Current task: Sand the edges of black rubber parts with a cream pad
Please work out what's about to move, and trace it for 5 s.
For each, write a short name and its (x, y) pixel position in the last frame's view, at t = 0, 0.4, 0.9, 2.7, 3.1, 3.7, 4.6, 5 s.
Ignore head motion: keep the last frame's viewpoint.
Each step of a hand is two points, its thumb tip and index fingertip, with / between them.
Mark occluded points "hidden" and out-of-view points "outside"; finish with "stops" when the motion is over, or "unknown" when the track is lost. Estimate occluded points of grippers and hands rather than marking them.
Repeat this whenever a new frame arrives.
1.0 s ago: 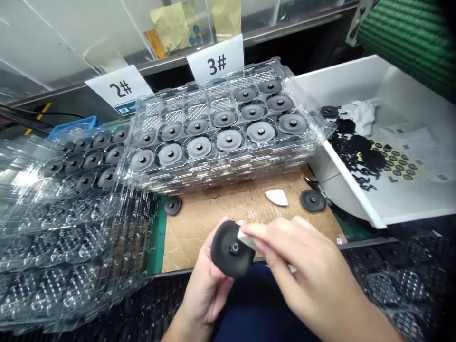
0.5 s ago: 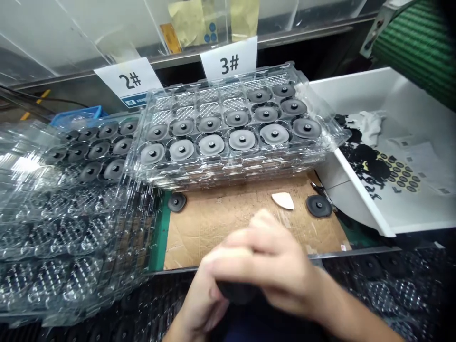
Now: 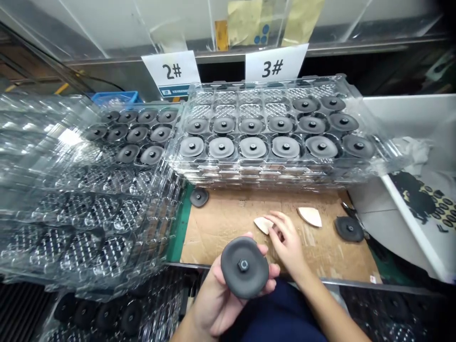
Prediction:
black rubber disc part: (244, 267) (260, 262) (258, 276) (276, 105) stops
black rubber disc part: hidden hidden hidden outside outside outside (243, 240) (242, 236)
left hand: (222, 268)/(247, 238) (262, 292)/(228, 232) (269, 305)/(232, 225) unknown
right hand: (270, 228)/(263, 219) (272, 241)/(262, 238) (274, 286)/(264, 270) (295, 234)/(288, 245) (382, 177)/(366, 182) outside (266, 228)/(263, 216) (270, 227)/(260, 215)

